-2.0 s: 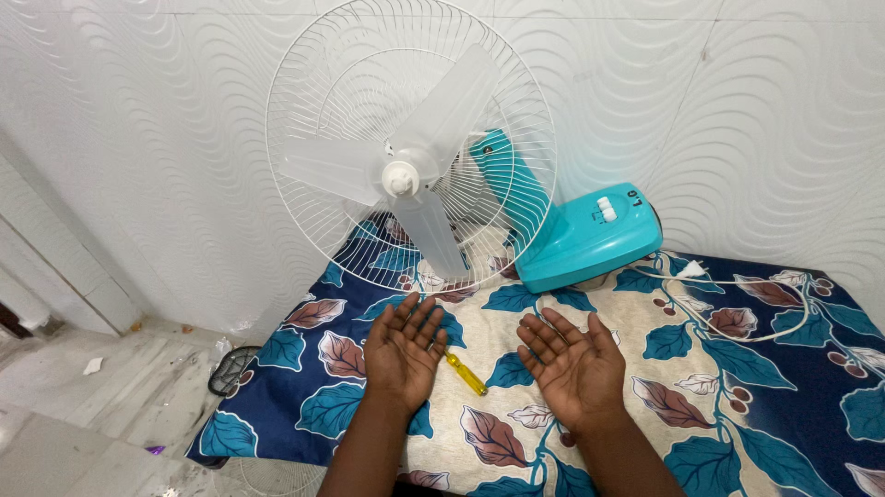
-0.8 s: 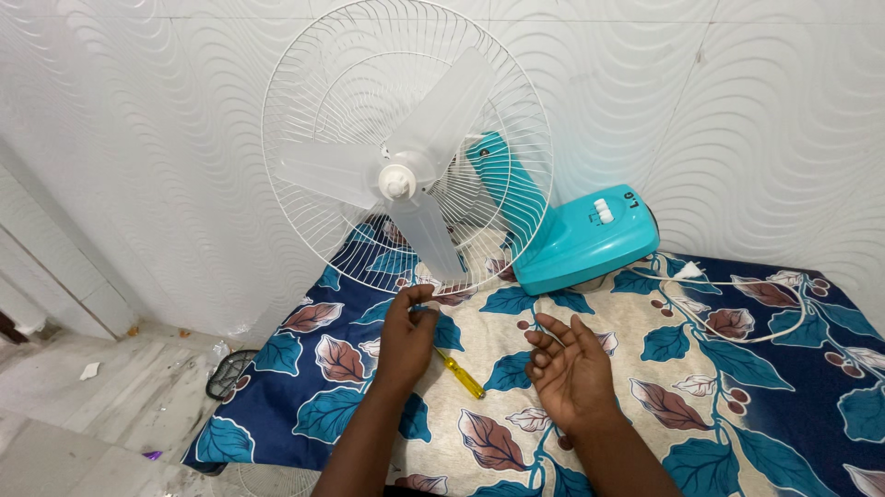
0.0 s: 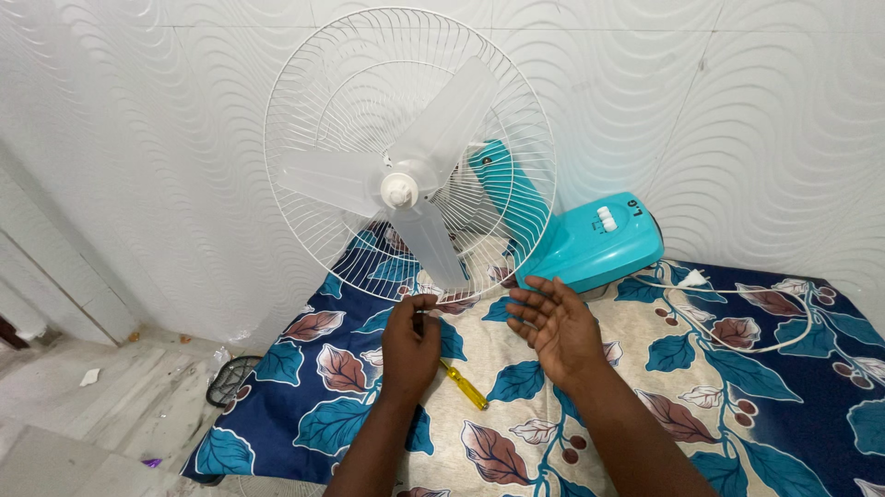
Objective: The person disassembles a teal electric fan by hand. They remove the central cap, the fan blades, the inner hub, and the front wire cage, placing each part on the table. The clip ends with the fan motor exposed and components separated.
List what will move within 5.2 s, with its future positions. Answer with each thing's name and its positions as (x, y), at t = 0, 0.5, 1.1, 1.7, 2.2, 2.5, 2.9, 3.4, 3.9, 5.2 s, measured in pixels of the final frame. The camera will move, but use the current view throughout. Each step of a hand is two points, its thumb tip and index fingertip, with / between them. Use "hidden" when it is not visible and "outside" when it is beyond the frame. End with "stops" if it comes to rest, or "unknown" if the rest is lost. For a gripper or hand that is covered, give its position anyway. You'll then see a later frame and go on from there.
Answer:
teal electric fan with wire cage: (505, 196) (505, 196) (505, 196) (501, 190) (508, 194) (512, 196) (512, 196) (527, 196) (556, 215) (549, 234)
translucent three-blade fan rotor: (405, 182) (405, 182) (405, 182) (399, 179) (403, 179) (407, 181) (404, 181) (412, 178) (444, 195) (442, 224)
white central blade cap: (398, 191) (398, 191) (398, 191) (394, 187) (399, 188) (403, 189) (401, 189) (408, 185) (441, 199) (440, 225)
left hand: (431, 317)/(433, 302) (424, 301)/(420, 283) (400, 220)/(381, 213) (374, 177)/(384, 190) (380, 183)/(383, 190) (384, 182)/(393, 192) (380, 184)/(389, 189) (388, 175)/(396, 189) (423, 181)/(425, 203) (420, 213)/(417, 239)
right hand: (559, 280)/(529, 282) (547, 300)/(528, 302) (544, 298)/(527, 299) (557, 295)/(554, 295) (567, 267)/(587, 256) (567, 262)/(585, 255) (564, 257)/(584, 254) (591, 248)/(613, 242) (636, 265)/(652, 264) (644, 237)/(669, 238)

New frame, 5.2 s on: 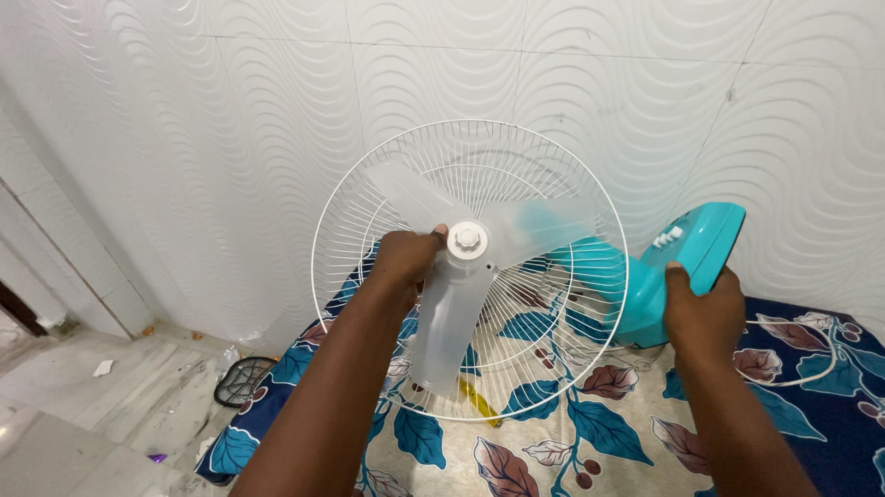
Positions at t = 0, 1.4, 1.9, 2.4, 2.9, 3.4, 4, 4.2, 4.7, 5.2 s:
teal electric fan with wire cage: (574, 255) (553, 242) stops
left hand: (448, 228)/(443, 252) (442, 248)/(459, 254) (446, 255)/(375, 237) (460, 257)/(461, 235) (473, 265)/(460, 235) (482, 254)/(464, 233) (482, 243)/(454, 249) (485, 227)/(461, 263) (481, 236)/(454, 255) (492, 252)/(479, 255)
right hand: (670, 264)/(695, 266) (460, 322)/(490, 245) (469, 319)/(493, 254) (468, 322)/(497, 259) (468, 320)/(509, 248) (473, 315)/(507, 250) (488, 309)/(510, 249) (486, 310)/(510, 250) (490, 311)/(507, 250) (504, 295)/(503, 236)

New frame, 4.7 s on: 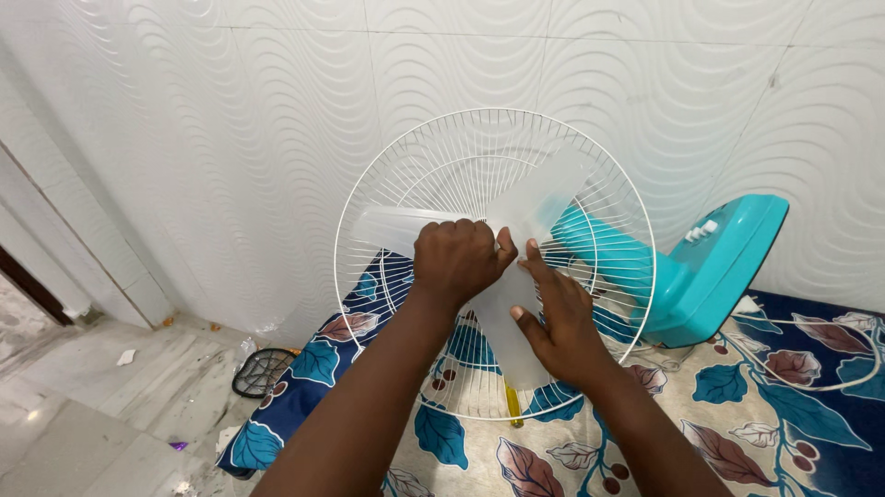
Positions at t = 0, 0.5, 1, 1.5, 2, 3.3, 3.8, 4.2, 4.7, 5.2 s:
white central blade cap: (495, 236) (494, 234) (486, 238) (481, 232) (475, 231) (483, 235) (490, 230) (495, 232) (495, 232) hidden
left hand: (504, 230)/(475, 250) (515, 247)/(502, 250) (481, 272)/(457, 253) (446, 267)/(458, 255) (441, 266)/(457, 252) (471, 289)/(463, 265) (507, 228)/(470, 242) (510, 233)/(473, 243) (510, 233)/(474, 244) (502, 217)/(477, 243)
right hand: (514, 309)/(533, 245) (528, 292)/(527, 229) (520, 299)/(530, 236) (476, 253)/(503, 233) (466, 233)/(502, 232) (486, 265)/(510, 245) (518, 283)/(520, 234) (526, 285)/(521, 241) (527, 284)/(520, 241) (536, 283)/(520, 241)

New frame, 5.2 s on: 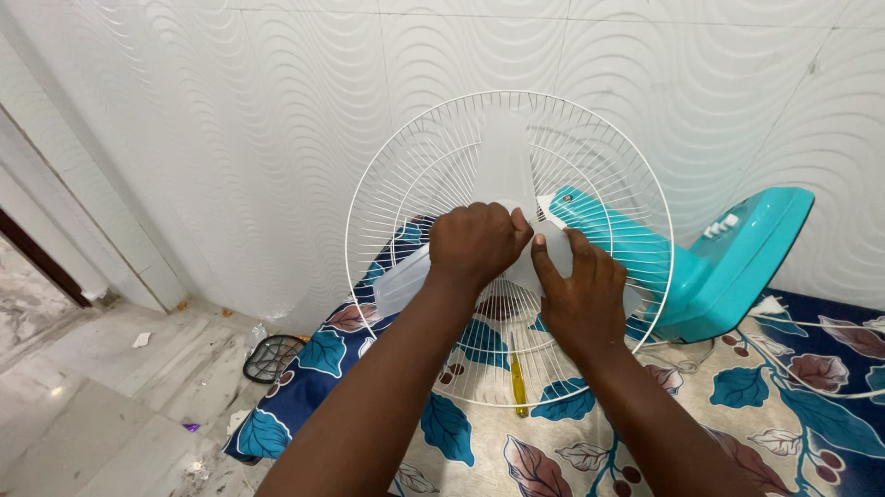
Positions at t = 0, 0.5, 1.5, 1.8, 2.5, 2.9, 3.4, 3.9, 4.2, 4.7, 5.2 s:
left hand: (517, 213)/(491, 239) (525, 224)/(490, 234) (456, 236)/(450, 246) (459, 239)/(451, 247) (456, 242)/(447, 247) (458, 240)/(448, 248) (458, 244)/(448, 248) (458, 243)/(450, 248) (460, 254)/(455, 256) (461, 243)/(453, 250) (459, 244)/(454, 249)
right hand: (550, 281)/(536, 238) (551, 286)/(535, 242) (489, 215)/(520, 239) (477, 237)/(522, 242) (483, 224)/(514, 237) (480, 233)/(521, 239) (474, 238)/(518, 244) (479, 232)/(520, 241) (486, 223)/(519, 254) (487, 246)/(518, 229) (485, 238)/(523, 256)

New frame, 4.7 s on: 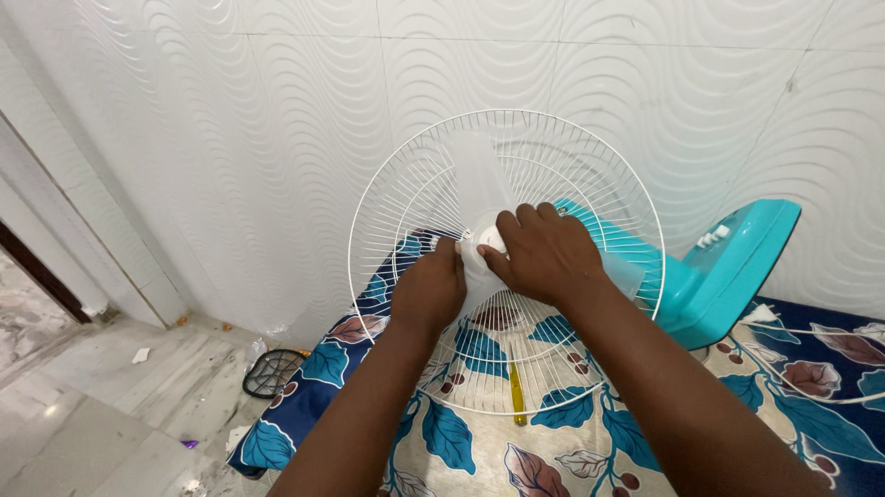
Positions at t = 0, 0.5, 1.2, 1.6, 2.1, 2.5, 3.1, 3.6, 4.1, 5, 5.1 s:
left hand: (460, 250)/(452, 256) (458, 250)/(453, 256) (474, 252)/(459, 231) (517, 243)/(489, 225) (520, 229)/(485, 243) (522, 234)/(487, 243) (517, 220)/(492, 254) (523, 221)/(490, 244) (519, 248)/(490, 219) (513, 254)/(486, 217) (515, 260)/(489, 226)
right hand: (485, 252)/(514, 236) (482, 245)/(519, 261) (543, 285)/(552, 242) (558, 282)/(552, 245) stops

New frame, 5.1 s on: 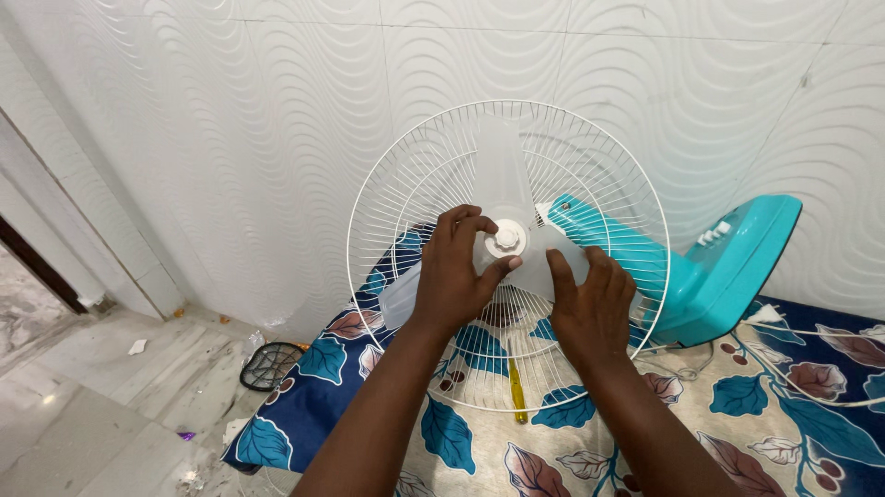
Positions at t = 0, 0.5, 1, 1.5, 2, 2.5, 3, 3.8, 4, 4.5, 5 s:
white central blade cap: (506, 237) (507, 238) (507, 239) (506, 240) (508, 240) (505, 240) (506, 240) (504, 239) (504, 240) (500, 238) (528, 260)
left hand: (517, 262)/(490, 227) (518, 267)/(502, 219) (519, 269)/(506, 216) (520, 270)/(505, 218) (521, 270)/(505, 214) (520, 272)/(500, 221) (525, 271)/(490, 217) (524, 270)/(482, 200) (521, 270)/(494, 222) (505, 256)/(492, 225) (534, 282)/(521, 246)
right hand: (564, 288)/(551, 252) (561, 288)/(551, 251) (562, 287)/(552, 251) (561, 287)/(551, 251) (565, 287)/(552, 251) (564, 288)/(551, 251) (565, 289)/(552, 251) (561, 288)/(552, 252) (561, 290)/(550, 252) (559, 290)/(550, 252) (542, 318)/(567, 262)

